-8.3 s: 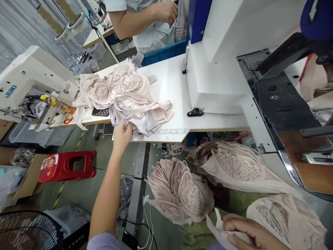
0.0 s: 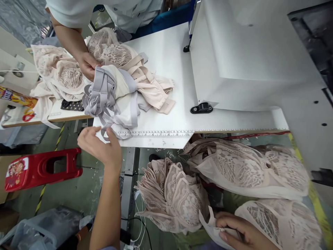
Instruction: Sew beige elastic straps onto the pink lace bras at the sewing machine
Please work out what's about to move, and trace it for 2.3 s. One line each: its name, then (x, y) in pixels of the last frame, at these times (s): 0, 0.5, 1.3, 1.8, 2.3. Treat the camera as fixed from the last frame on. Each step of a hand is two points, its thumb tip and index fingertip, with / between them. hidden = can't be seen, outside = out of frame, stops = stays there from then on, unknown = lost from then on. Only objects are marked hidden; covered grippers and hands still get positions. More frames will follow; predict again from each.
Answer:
pink lace bra with pale band: (265, 222) (273, 229) (275, 232) (285, 241) (282, 238)
lavender and white bra: (112, 99) (112, 98) (116, 106) (119, 110) (115, 109)
left hand: (112, 130)/(105, 128) (123, 131)/(119, 123) (116, 136)/(112, 132) (122, 138)/(123, 137) (117, 131)/(116, 137)
right hand: (216, 230)/(220, 235) (220, 236)/(224, 244) (224, 241)/(226, 246) (228, 248)/outside (228, 247)/outside

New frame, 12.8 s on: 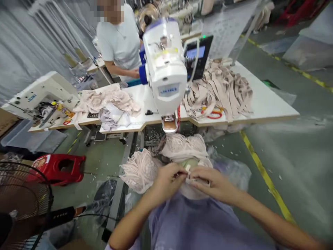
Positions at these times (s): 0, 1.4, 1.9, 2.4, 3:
pink lace bra with pale band: (194, 186) (185, 169) (208, 158) (213, 162) (195, 159)
left hand: (186, 183)/(192, 182) (179, 153)/(178, 160) unknown
right hand: (193, 188)/(194, 191) (181, 161)/(179, 163) (207, 158)/(200, 157) (209, 156)/(204, 156) (194, 154)/(190, 155)

